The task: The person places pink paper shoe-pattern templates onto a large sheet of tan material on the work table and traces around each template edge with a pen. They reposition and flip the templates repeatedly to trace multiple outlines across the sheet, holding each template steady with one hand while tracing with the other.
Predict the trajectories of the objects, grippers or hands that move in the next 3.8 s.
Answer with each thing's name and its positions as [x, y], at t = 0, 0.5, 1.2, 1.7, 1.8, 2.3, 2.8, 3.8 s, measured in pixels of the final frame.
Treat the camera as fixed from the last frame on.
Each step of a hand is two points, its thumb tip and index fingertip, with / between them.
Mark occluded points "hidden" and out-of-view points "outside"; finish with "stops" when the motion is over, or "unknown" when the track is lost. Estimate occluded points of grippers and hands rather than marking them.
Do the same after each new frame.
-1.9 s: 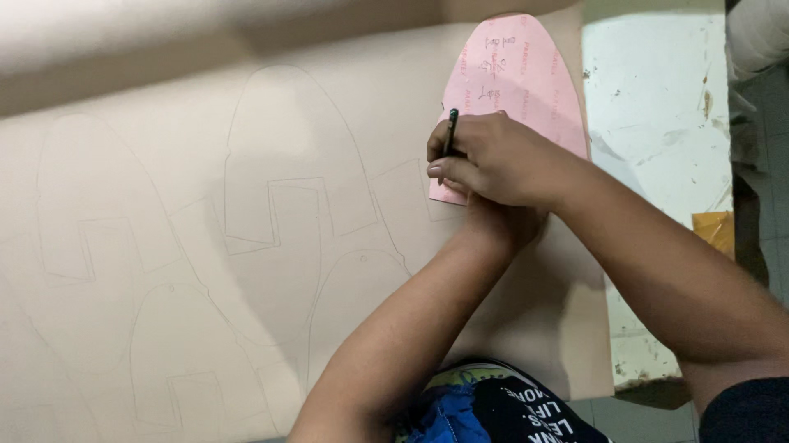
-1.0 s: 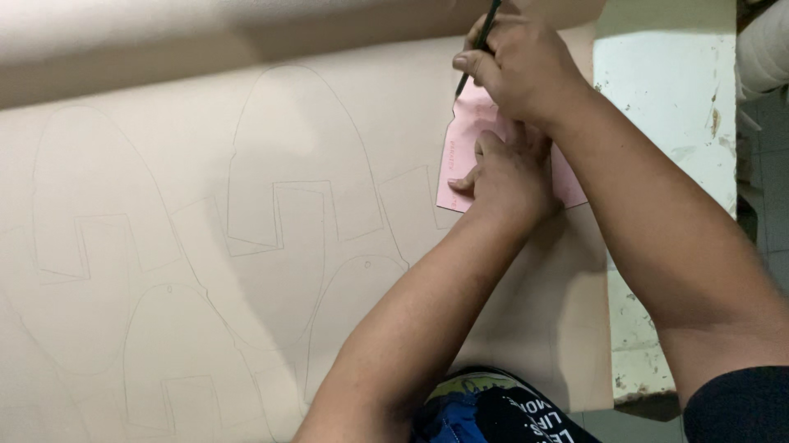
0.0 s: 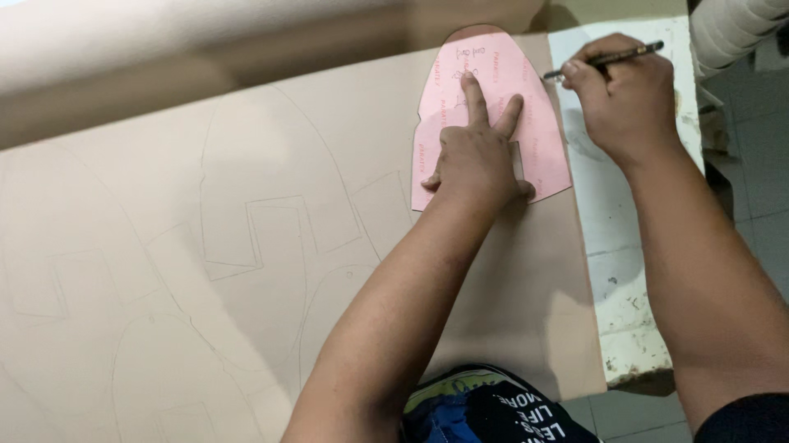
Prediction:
dark green pen: [604, 60] [635, 190] [577, 220] [575, 185] [567, 160] [501, 163] [516, 218] [513, 254]
left hand: [530, 202]/[513, 95] [524, 202]/[509, 96] [521, 196]/[491, 96] [450, 150]/[480, 96] [444, 153]/[480, 96] [433, 143]/[476, 92] [425, 139]/[479, 91] [457, 183]/[411, 119]
right hand: [575, 69]/[576, 74] [604, 183]/[605, 185] [547, 217]/[553, 214] [545, 181]/[551, 182] [537, 158]/[545, 158] [472, 159]/[479, 154] [484, 220]/[491, 216] [508, 267]/[498, 260]

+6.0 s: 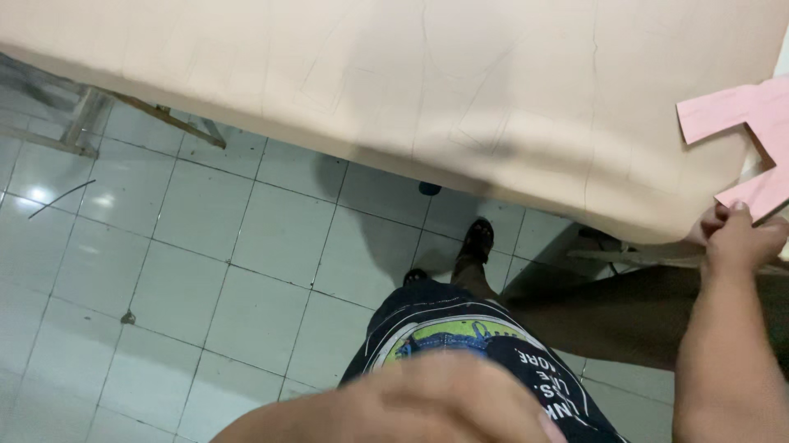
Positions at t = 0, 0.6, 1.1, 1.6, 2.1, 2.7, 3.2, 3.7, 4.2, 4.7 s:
pink paper shoe template: [767, 117] [762, 110] [735, 100] [638, 77] [641, 76] [640, 85] [556, 97] [507, 131] [512, 141] [522, 130]
dark green pen: hidden hidden hidden [640, 160] [644, 155] [644, 160] [578, 182] [546, 205] [538, 214] [566, 203]
large tan sheet: [432, 80] [432, 80] [432, 80] [432, 80] [355, 20] [350, 39] [380, 47] [405, 60] [415, 67] [402, 48]
left hand: outside/[460, 435] [366, 227]/[377, 225] [314, 165]/[346, 163] [234, 136]/[281, 128] [238, 132]/[287, 120] [236, 145]/[252, 137] [357, 160]/[368, 159] [361, 171]/[369, 171] [378, 199]/[394, 215] [381, 193]/[392, 198]
right hand: [745, 186]/[774, 182] [743, 179]/[761, 180] [714, 184]/[707, 187] [615, 156]/[613, 165] [619, 153]/[612, 168] [617, 159]/[621, 164] [555, 185]/[554, 187] [528, 210]/[526, 212] [519, 219]/[519, 216] [543, 205]/[543, 203]

